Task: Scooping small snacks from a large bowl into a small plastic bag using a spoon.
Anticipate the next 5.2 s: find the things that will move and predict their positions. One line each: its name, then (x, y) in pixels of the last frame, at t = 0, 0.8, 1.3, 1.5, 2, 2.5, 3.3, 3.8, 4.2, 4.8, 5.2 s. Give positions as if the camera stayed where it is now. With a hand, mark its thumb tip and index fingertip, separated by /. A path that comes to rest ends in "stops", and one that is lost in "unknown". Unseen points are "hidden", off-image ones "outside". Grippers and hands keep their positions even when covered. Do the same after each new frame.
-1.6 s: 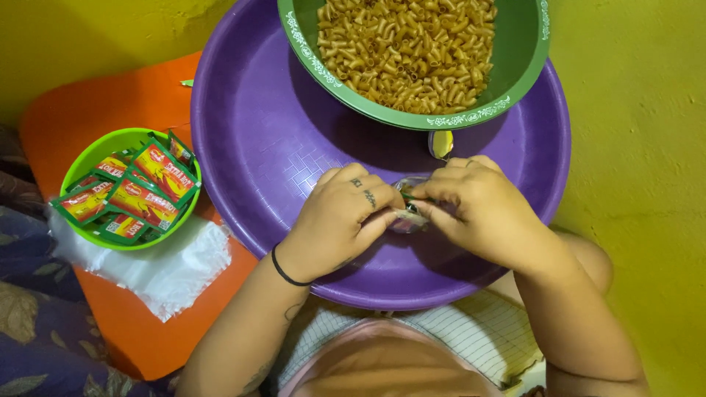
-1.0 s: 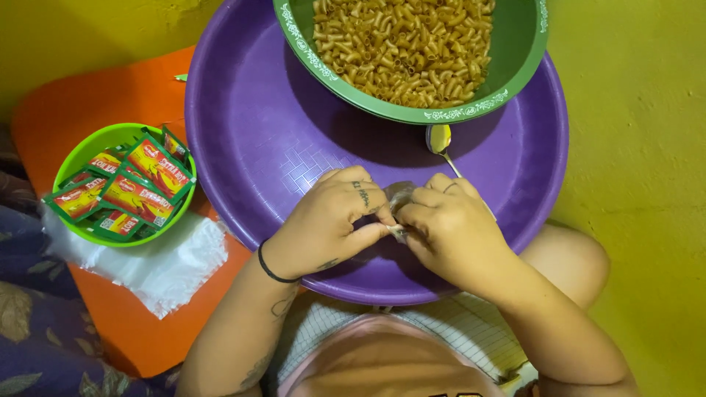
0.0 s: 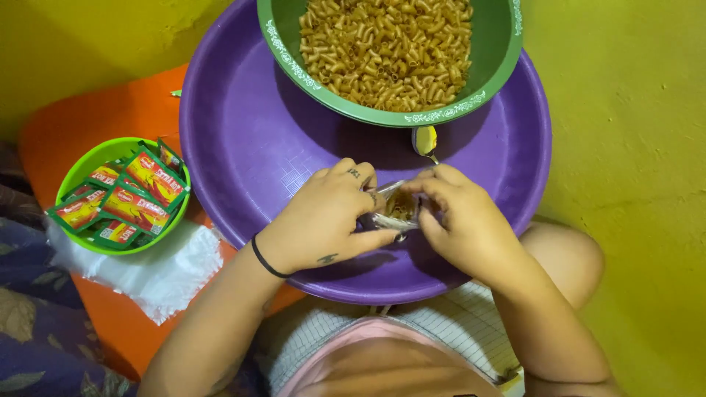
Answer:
long metal spoon: (431, 154) (431, 154) (445, 167) (457, 163) (481, 161) (482, 31) (469, 70) (470, 123) (428, 183) (428, 182) (422, 189)
left hand: (393, 236)/(365, 221) (377, 199)/(396, 198) (377, 201)/(409, 185) (377, 199)/(407, 181) (374, 198)/(408, 178) (374, 201)/(407, 179) (375, 197)/(406, 178) (374, 198)/(405, 178) (369, 196)/(405, 177) (372, 231)/(396, 177) (386, 239)/(406, 182)
right hand: (423, 213)/(407, 195) (462, 195)/(472, 169) (460, 214)/(461, 185) (473, 208)/(471, 172) (497, 241)/(483, 183) (515, 35)/(493, 40) (518, 67)/(492, 75) (526, 172)/(497, 163) (449, 223)/(442, 218) (463, 231)/(464, 222) (452, 236)/(453, 232)

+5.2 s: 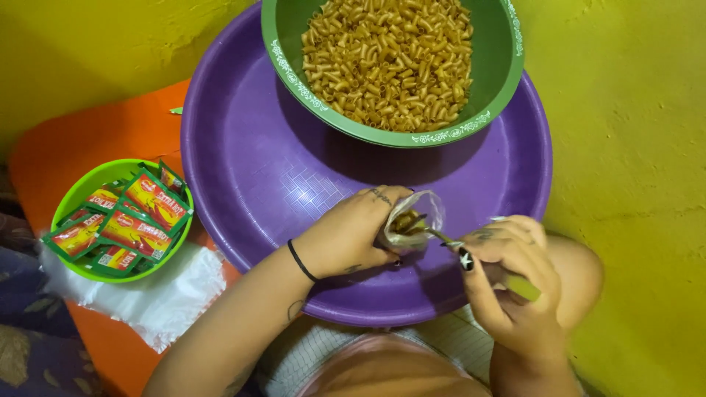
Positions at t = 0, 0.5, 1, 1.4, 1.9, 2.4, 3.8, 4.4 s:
long metal spoon: (459, 247) (458, 263) (444, 263) (468, 253) (539, 195) (459, 70) (494, 215) (458, 242)
left hand: (392, 258)/(413, 201) (403, 252)/(410, 234) (396, 251)/(417, 203) (406, 255)/(411, 206) (402, 228)/(396, 193) (406, 242)/(393, 178) (392, 264)/(407, 198) (395, 251)/(408, 204)
right hand: (462, 260)/(463, 255) (456, 280)/(456, 265) (447, 280)/(431, 258) (472, 271)/(469, 256) (562, 206)/(570, 200) (482, 67)/(497, 44) (518, 220)/(536, 200) (461, 263)/(457, 247)

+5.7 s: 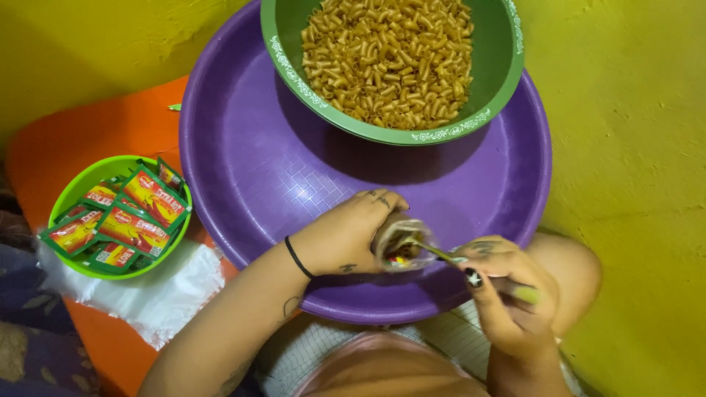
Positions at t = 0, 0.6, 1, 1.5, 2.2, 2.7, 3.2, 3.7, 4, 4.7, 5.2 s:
small clear plastic bag of snacks: (403, 241) (398, 227) (400, 229) (398, 224) (414, 221) (423, 207) (414, 200) (405, 199) (409, 199) (410, 203) (413, 206)
long metal spoon: (460, 261) (464, 253) (466, 230) (477, 202) (428, 181) hidden hidden hidden hidden (537, 82) (446, 93)
left hand: (389, 268)/(403, 208) (397, 253)/(404, 211) (389, 262)/(395, 174) (399, 257)/(388, 172) (420, 247)/(418, 205) (398, 208)/(402, 197) (400, 208)/(378, 208) (380, 208)/(377, 203) (381, 205)/(416, 180) (383, 216)/(415, 184) (385, 217)/(421, 181)
right hand: (466, 279)/(465, 269) (471, 272)/(468, 258) (447, 240)/(444, 228) (475, 199)/(449, 189) (433, 197)/(427, 196) (454, 200)/(460, 179) (441, 203)/(436, 199) (434, 202)/(435, 195) (437, 200)/(441, 178) (605, 29)/(561, 48) (462, 75)/(460, 89)

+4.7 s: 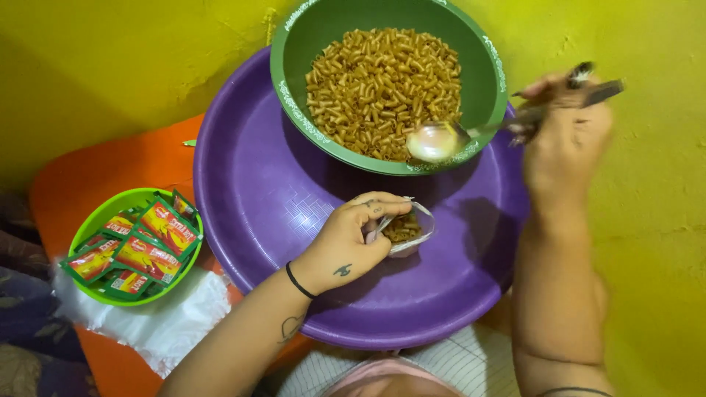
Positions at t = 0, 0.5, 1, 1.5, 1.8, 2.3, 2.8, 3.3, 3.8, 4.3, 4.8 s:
long metal spoon: (513, 119) (434, 129) (494, 161) (437, 132) (426, 133) (486, 177) (449, 141) (463, 135) (493, 202) (475, 257) (477, 267)
left hand: (380, 242)/(409, 212) (383, 243)/(415, 208) (380, 239)/(406, 203) (381, 243)/(408, 207) (383, 243)/(407, 205) (382, 245)/(406, 212) (381, 247)/(408, 211) (396, 241)/(380, 196) (378, 239)/(382, 194) (385, 274)/(378, 184) (392, 265)/(382, 192)
right hand: (564, 75)/(531, 90) (448, 113)/(447, 125) (517, 140)/(515, 149) (450, 126)/(452, 124) (443, 120)/(441, 124) (516, 173)/(518, 168) (463, 139)/(462, 134) (486, 119)/(487, 122) (520, 211)/(513, 202) (482, 278)/(482, 265) (476, 275)/(481, 270)

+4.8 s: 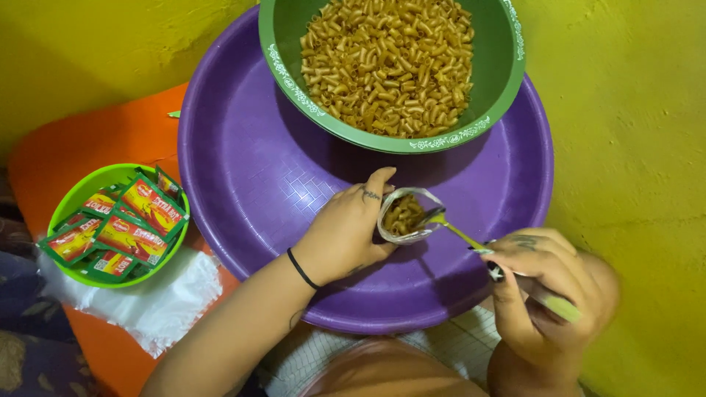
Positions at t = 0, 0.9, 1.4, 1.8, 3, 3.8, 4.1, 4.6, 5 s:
long metal spoon: (488, 254) (458, 245) (458, 246) (458, 240) (456, 236) (471, 248) (477, 247) (460, 245) (460, 246)
left hand: (395, 247)/(387, 170) (392, 245)/(398, 194) (403, 239)/(404, 201) (402, 237)/(405, 196) (406, 243)/(409, 192) (407, 244)/(412, 202) (401, 253)/(410, 193) (410, 241)/(413, 199) (405, 257)/(411, 192)
right hand: (486, 262)/(492, 257) (460, 261)/(458, 248) (457, 260)/(459, 247) (457, 255)/(459, 240) (451, 251)/(453, 238) (473, 261)/(473, 248) (474, 261)/(480, 250) (455, 257)/(456, 246) (454, 257)/(454, 244)

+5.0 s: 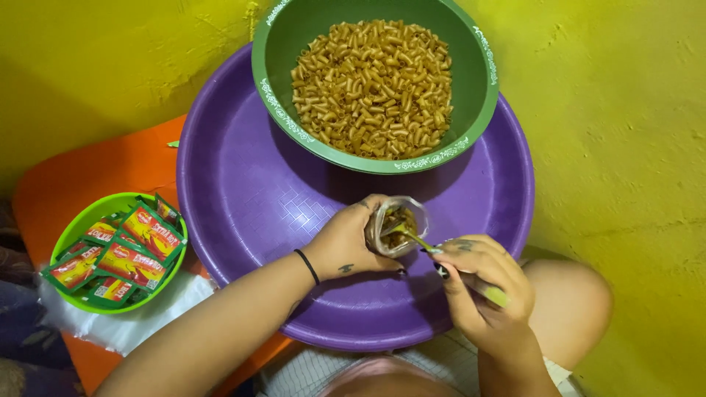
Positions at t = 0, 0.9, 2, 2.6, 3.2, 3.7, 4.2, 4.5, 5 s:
long metal spoon: (443, 258) (461, 103) (505, 149) (429, 106) (488, 139) (487, 241) (453, 260) (467, 265) (469, 259)
left hand: (395, 271)/(398, 208) (401, 273)/(392, 201) (397, 262)/(390, 193) (399, 264)/(391, 201) (397, 263)/(392, 200) (393, 254)/(396, 212) (397, 259)/(400, 209) (402, 258)/(401, 221) (399, 255)/(397, 214)
right hand: (439, 269)/(438, 257) (479, 90)/(478, 94) (532, 131)/(528, 127) (446, 98)/(446, 93) (518, 127)/(525, 122) (497, 260)/(492, 252) (454, 281)/(453, 266) (468, 284)/(467, 271) (470, 279)/(469, 265)

